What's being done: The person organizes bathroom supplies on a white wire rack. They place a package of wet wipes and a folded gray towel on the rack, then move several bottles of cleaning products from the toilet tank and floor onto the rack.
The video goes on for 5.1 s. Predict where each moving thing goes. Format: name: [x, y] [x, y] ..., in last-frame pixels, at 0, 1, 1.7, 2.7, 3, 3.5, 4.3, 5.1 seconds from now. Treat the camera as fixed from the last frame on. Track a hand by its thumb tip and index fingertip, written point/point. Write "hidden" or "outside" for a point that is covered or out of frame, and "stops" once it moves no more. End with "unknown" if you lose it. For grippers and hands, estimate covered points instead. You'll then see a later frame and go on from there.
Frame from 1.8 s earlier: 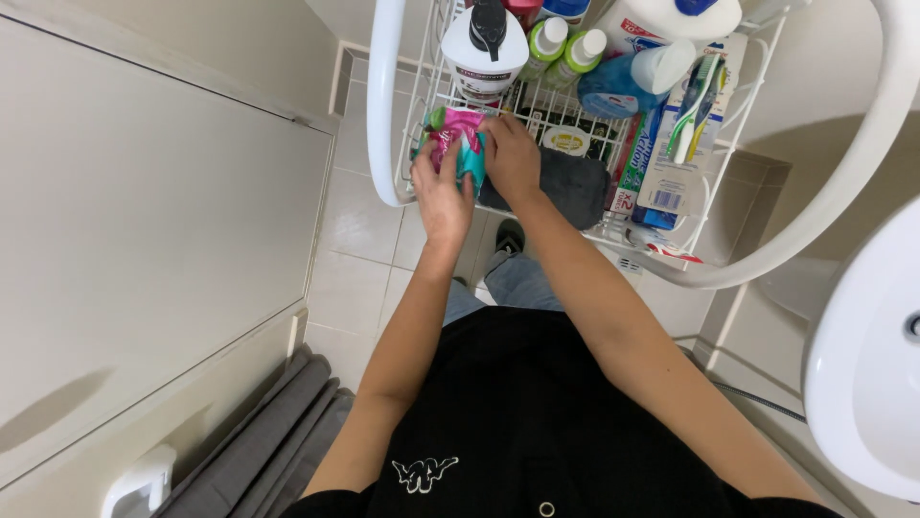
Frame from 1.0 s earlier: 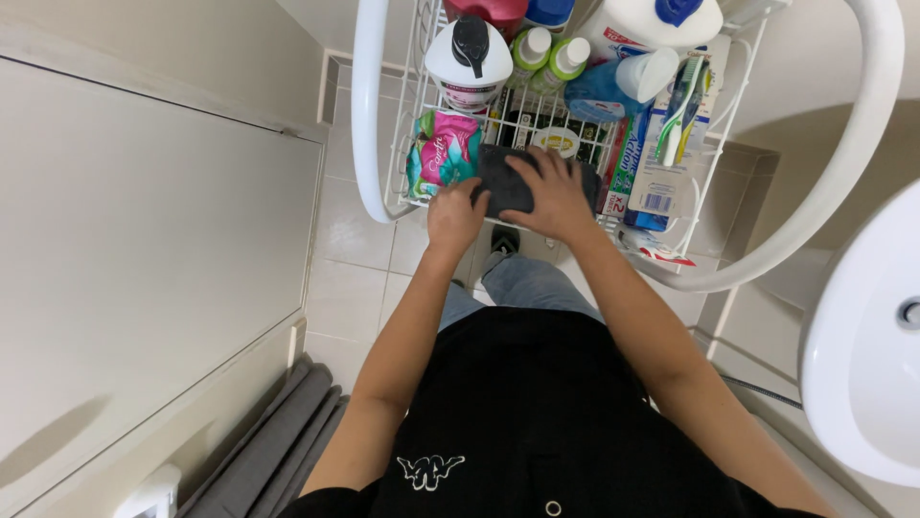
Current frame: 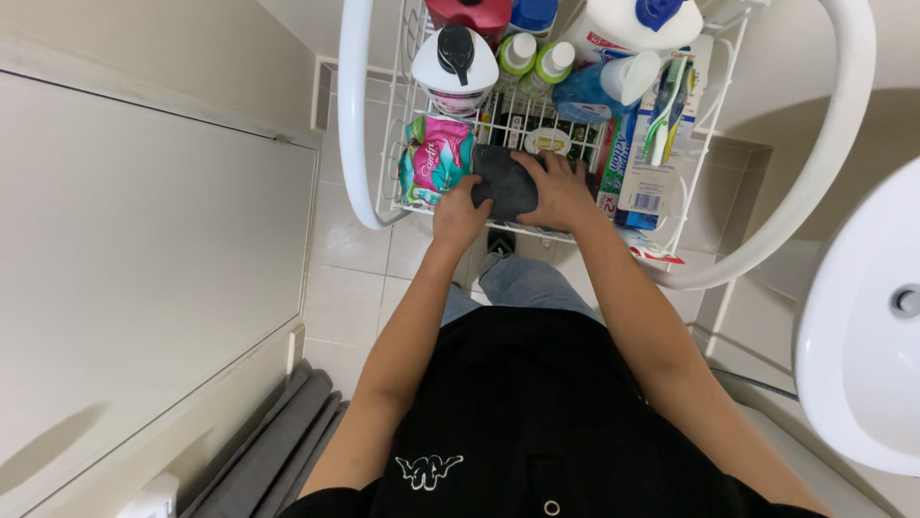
left hand: [488, 204]/[479, 182] [486, 204]/[479, 178] [485, 205]/[481, 178] [487, 199]/[482, 177] [489, 203]/[482, 178] [489, 204]/[482, 181] [490, 204]/[484, 181] [496, 183]/[482, 144]
right hand: [521, 220]/[515, 153] [516, 214]/[520, 148] [518, 212]/[527, 151] [515, 218]/[524, 150] [515, 216]/[523, 151] [515, 217]/[513, 151] [515, 219]/[524, 155] [518, 171]/[520, 153]

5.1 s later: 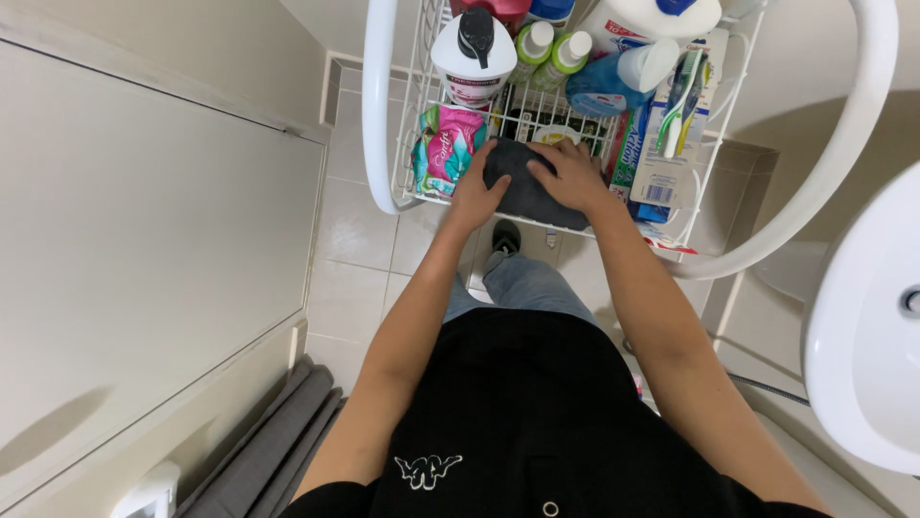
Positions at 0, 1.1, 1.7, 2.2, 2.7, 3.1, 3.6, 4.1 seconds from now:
left hand: [509, 175]/[496, 136] [491, 180]/[494, 139] [492, 179]/[494, 142] [528, 206]/[532, 146] [542, 203]/[559, 144] [550, 197]/[559, 145] [552, 204]/[576, 152] [542, 209]/[579, 153]
right hand: [532, 163]/[533, 146] [548, 213]/[534, 147] [558, 213]/[546, 149] [555, 214]/[546, 149] [566, 217]/[585, 186] [565, 223]/[583, 202] [566, 244]/[577, 228] [544, 269]/[558, 253]

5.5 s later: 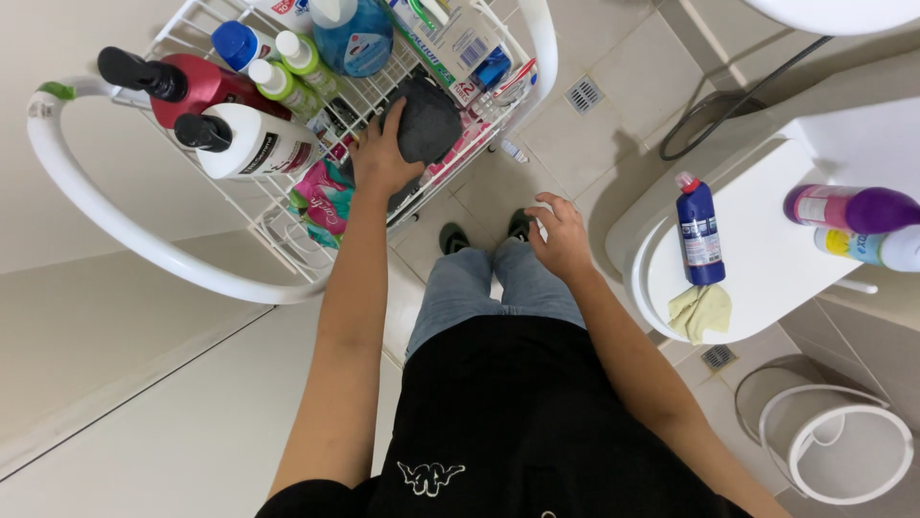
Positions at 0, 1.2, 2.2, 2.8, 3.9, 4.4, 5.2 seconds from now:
left hand: [421, 165]/[401, 101] [391, 115]/[362, 113] [361, 94]/[357, 114] [362, 103]/[363, 126] [358, 105]/[372, 115] [375, 102]/[385, 112] [374, 103]/[384, 111]
right hand: [532, 224]/[527, 214] [421, 114]/[442, 76] [406, 126]/[411, 115] [408, 107]/[433, 83] [400, 127]/[410, 103] [415, 124]/[431, 127] [428, 106]/[429, 86]

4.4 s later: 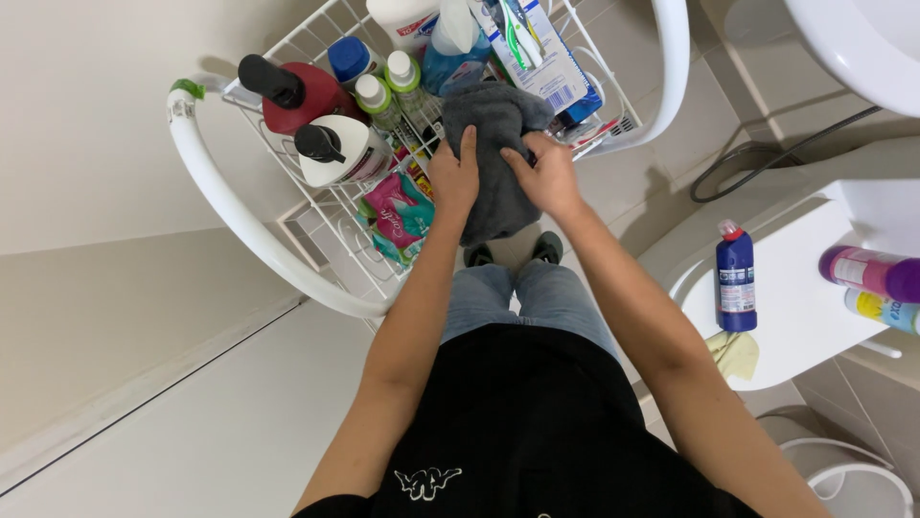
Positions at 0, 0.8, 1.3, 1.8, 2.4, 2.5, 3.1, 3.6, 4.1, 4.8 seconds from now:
folded gray towel: [493, 158] [502, 165] [509, 169] [500, 164] [505, 163] [505, 157] [507, 165] [504, 159] [502, 157] [493, 164]
left hand: [466, 126]/[467, 136] [469, 128]/[468, 135] [475, 132]/[471, 150] [455, 127]/[460, 148] [478, 130]/[477, 146] [475, 129]/[478, 144] [474, 135]/[479, 153] [463, 147]/[473, 143] [463, 143]/[472, 138] [458, 139]/[472, 151]
right hand: [502, 152]/[516, 157] [522, 138]/[525, 119] [528, 129]/[540, 80] [515, 158]/[531, 143] [505, 157]/[525, 159] [511, 153]/[530, 138] [510, 155]/[522, 136] [520, 146]/[523, 132] [520, 148]/[526, 129] [508, 151]/[523, 121]

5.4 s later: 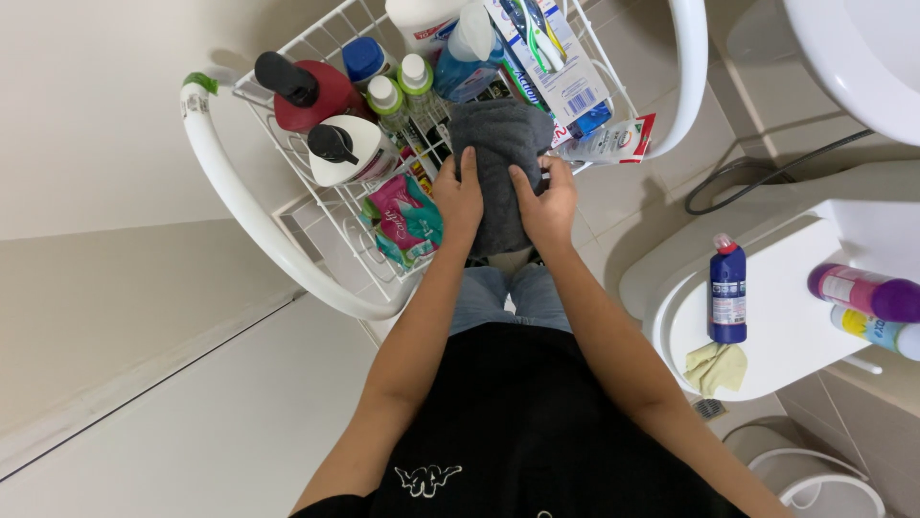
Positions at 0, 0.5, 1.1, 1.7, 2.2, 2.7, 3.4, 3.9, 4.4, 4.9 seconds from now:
folded gray towel: [502, 174] [504, 178] [510, 174] [495, 164] [504, 160] [504, 166] [514, 153] [518, 152] [514, 155] [506, 157]
left hand: [464, 147]/[477, 165] [471, 149]/[483, 164] [468, 152]/[480, 172] [460, 143]/[472, 164] [468, 140]/[482, 153] [469, 141]/[479, 148] [475, 169]/[473, 148] [483, 175]/[478, 155] [484, 177]/[487, 173] [486, 164]/[484, 158]
right hand: [515, 165]/[535, 161] [519, 165]/[519, 159] [529, 124]/[535, 128] [512, 150]/[515, 154] [524, 142]/[533, 118] [525, 150]/[531, 142] [538, 133]/[533, 135] [552, 129]/[543, 134] [550, 128]/[541, 142] [529, 139]/[537, 115]

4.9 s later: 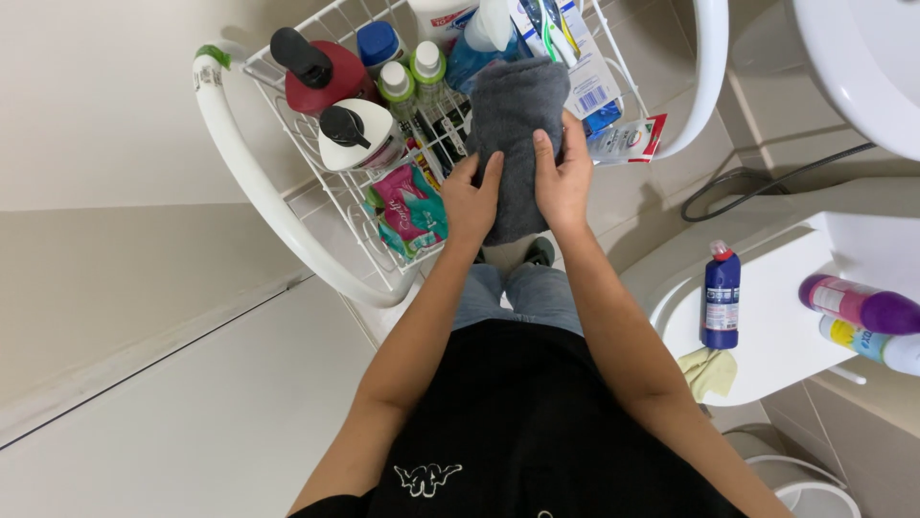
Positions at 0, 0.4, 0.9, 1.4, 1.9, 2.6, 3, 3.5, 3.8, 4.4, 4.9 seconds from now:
folded gray towel: [517, 148] [517, 154] [513, 158] [518, 152] [547, 162] [563, 167] [565, 178] [578, 178] [564, 183] [558, 176] [549, 173]
left hand: [496, 155]/[495, 149] [490, 161]/[493, 159] [489, 158]/[497, 163] [485, 159]/[492, 164] [495, 162]/[503, 170] [519, 173]/[518, 173] [525, 178]/[523, 178] [534, 188]/[531, 189] [528, 184]/[525, 184] [521, 177]/[520, 179] [511, 175]/[510, 178]
right hand: [542, 131]/[551, 107] [536, 137]/[547, 130] [542, 171]/[548, 159] [568, 188]/[560, 171] [584, 175]/[577, 169] [553, 179]/[552, 172] [551, 195]/[552, 186] [567, 179]/[572, 170] [550, 217]/[556, 207] [548, 230]/[554, 215] [548, 226]/[554, 210]

